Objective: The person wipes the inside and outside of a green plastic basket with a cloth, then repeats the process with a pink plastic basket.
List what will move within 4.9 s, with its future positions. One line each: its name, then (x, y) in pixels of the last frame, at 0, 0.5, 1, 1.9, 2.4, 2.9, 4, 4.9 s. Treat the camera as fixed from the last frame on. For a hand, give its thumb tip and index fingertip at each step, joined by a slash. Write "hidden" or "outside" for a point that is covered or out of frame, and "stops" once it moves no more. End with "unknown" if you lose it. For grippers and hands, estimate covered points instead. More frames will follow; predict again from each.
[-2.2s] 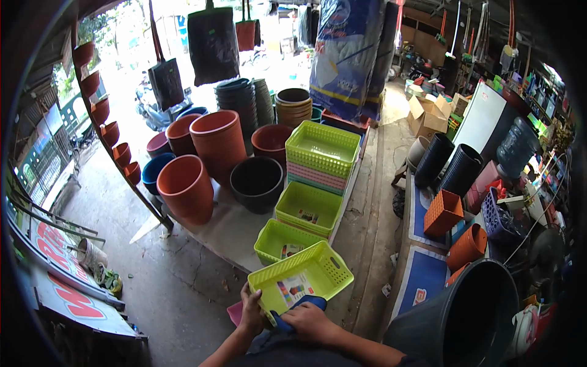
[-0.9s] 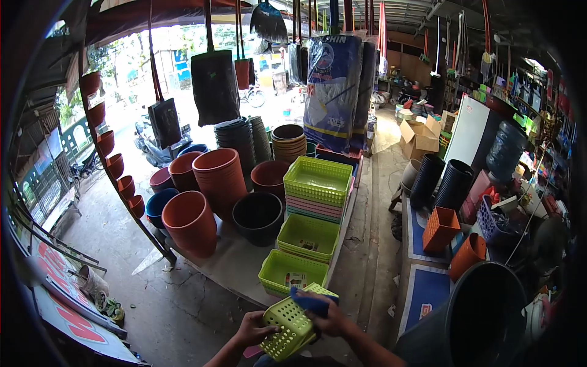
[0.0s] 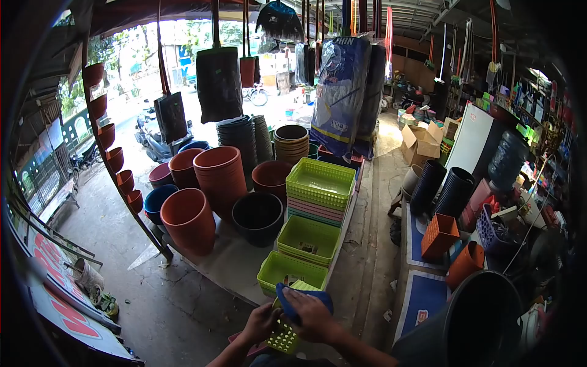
green plastic basket: (288, 326) (270, 295) (286, 290) (283, 312) (271, 308) (252, 308) (268, 295) (293, 274)
blue cloth: (303, 301) (286, 313) (331, 288) (326, 283) (292, 298) (260, 316) (315, 309) (326, 287)
left hand: (279, 311)/(282, 313) (245, 287)/(257, 287) (251, 303)/(265, 299) (235, 299)/(254, 300) (224, 301)/(243, 298) (223, 300)/(239, 297) (229, 304)/(226, 295) (262, 277)/(260, 262)
right hand: (286, 318)/(286, 291) (279, 342)/(265, 323) (306, 305)/(321, 285) (305, 289)/(312, 268) (285, 325)/(278, 295) (251, 339)/(249, 311) (307, 309)/(317, 300) (323, 289)/(330, 285)

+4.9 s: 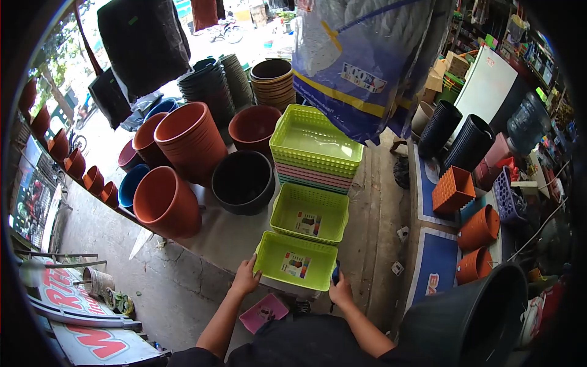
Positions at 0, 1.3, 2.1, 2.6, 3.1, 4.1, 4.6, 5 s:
blue cloth: (336, 273) (270, 321) (283, 311) (280, 316) (265, 320) (232, 310) (232, 326) (210, 356)
pink plastic basket: (264, 314) (264, 314) (265, 315) (259, 322) (234, 326) (220, 340) (203, 342) (213, 333)
left hand: (259, 272)/(254, 253) (241, 347)/(237, 345) (252, 328)/(245, 327) (237, 329)/(236, 329) (209, 339)/(203, 323) (190, 360)/(174, 330) (173, 364)/(160, 330) (179, 354)/(169, 328)
right hand: (332, 278)/(340, 269) (272, 317)/(274, 313) (281, 306)/(283, 300) (275, 308)/(280, 303) (265, 318)/(267, 307) (239, 325)/(220, 302) (245, 349)/(225, 334) outside/(195, 356)

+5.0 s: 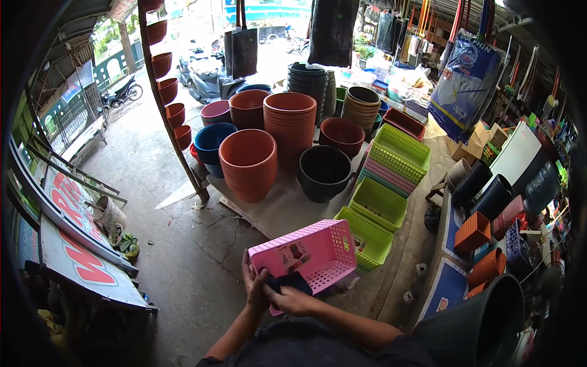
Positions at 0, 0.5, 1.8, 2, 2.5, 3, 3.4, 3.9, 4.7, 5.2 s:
blue cloth: (291, 284) (283, 256) (316, 261) (292, 285) (295, 297) (295, 269) (331, 237) (292, 259) (295, 270) (357, 232)
pink plastic basket: (302, 261) (296, 257) (283, 261) (288, 263) (294, 274) (303, 265) (295, 278) (287, 283) (290, 256) (297, 252)
left hand: (265, 271)/(249, 250) (254, 267)/(249, 247) (246, 267)/(244, 247) (248, 269)/(249, 252) (279, 300)/(277, 285) (277, 270)/(277, 267) (272, 293)/(267, 287) (274, 271)/(273, 271) (244, 261)/(264, 253) (242, 267)/(263, 261)
right hand: (261, 294)/(261, 288) (307, 237)/(277, 242) (311, 284)/(304, 276) (291, 307)/(280, 293) (298, 307)/(286, 294) (293, 302)/(285, 270) (325, 257)/(327, 236) (289, 278)/(284, 252) (282, 297)/(282, 275) (352, 244)/(337, 240)

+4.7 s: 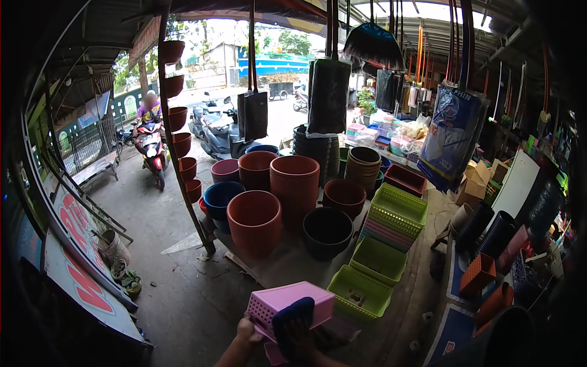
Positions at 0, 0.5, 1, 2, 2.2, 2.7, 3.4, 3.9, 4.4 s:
blue cloth: (293, 321) (354, 288) (323, 279) (297, 316) (280, 323) (298, 318) (391, 302) (394, 298) (396, 298)
pink plastic basket: (290, 309) (296, 305) (295, 328) (278, 313) (274, 309) (262, 329) (347, 292) (365, 282) (366, 287)
left hand: (246, 311)/(265, 305) (244, 316)/(263, 312) (244, 317)/(261, 318) (236, 316)/(253, 311) (238, 315)/(254, 309) (282, 322)/(281, 317) (306, 293)/(303, 286) (337, 274)/(335, 267) (337, 277)/(334, 268)
right hand: (280, 344)/(280, 325) (348, 298)/(335, 295) (325, 288)/(327, 282) (288, 340)/(290, 315) (275, 351)/(270, 325) (293, 334)/(293, 314) (386, 301)/(387, 297) (387, 300)/(396, 294) (391, 300)/(395, 297)

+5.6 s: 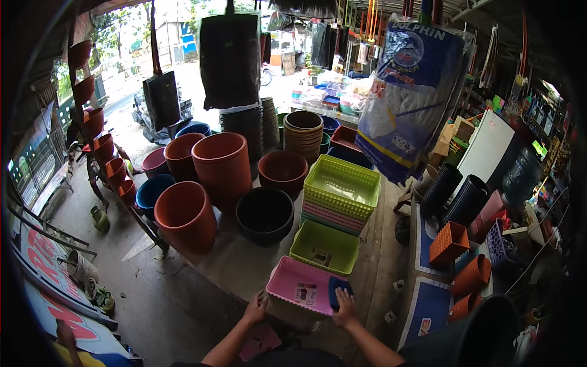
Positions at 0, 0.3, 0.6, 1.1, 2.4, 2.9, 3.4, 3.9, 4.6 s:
blue cloth: (339, 291) (308, 313) (266, 352) (276, 345) (282, 353) outside outside (373, 362) (402, 348)
pink plastic basket: (260, 342) (260, 342) (260, 342) (260, 342) (259, 350) (286, 347) (357, 342) (386, 343) (377, 338)
left hand: (267, 297)/(264, 288) (242, 342)/(237, 336) (227, 365)/(223, 363) (241, 366)/(236, 366) (230, 351)/(224, 349) (249, 340)/(257, 333) (337, 354)/(333, 329) (371, 359)/(360, 328) (366, 349)/(351, 318)
right hand: (330, 311)/(337, 290) (303, 329)/(309, 310) (273, 352)/(272, 343) (279, 342)/(282, 338) (284, 347)/(288, 338) (326, 361)/(335, 352) outside/(410, 360) outside/(357, 354) (403, 358)/(407, 338)

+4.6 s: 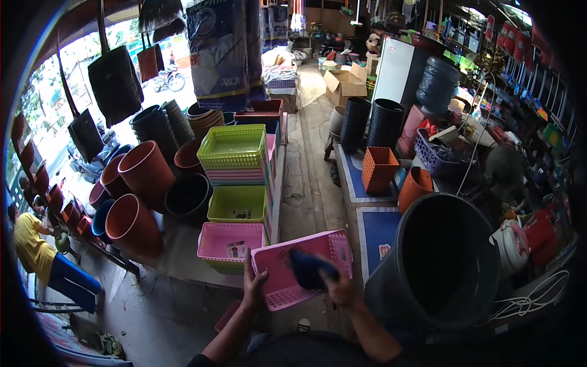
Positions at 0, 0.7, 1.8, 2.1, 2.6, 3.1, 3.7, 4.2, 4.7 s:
blue cloth: (312, 269) (307, 260) (321, 263) (289, 284) (233, 297) (239, 288) (279, 274) (227, 315) (223, 323)
pink plastic basket: (301, 269) (330, 268) (289, 262) (268, 274) (267, 291) (246, 297) (224, 290) (238, 290) (234, 312)
left hand: (266, 274)/(251, 250) (290, 274)/(279, 244) (251, 275)/(241, 241) (235, 285)/(223, 250) (226, 297)/(222, 268) (215, 286)/(216, 263) (193, 282)/(192, 254) (196, 286)/(199, 263) (216, 310)/(218, 296)
right hand: (317, 278)/(315, 257) (291, 293)/(281, 259) (312, 286)/(301, 267) (274, 302)/(269, 288) (232, 284)/(222, 282) (228, 308)/(239, 281) (265, 295)/(272, 274) (200, 329)/(208, 318) (227, 327)/(222, 313)

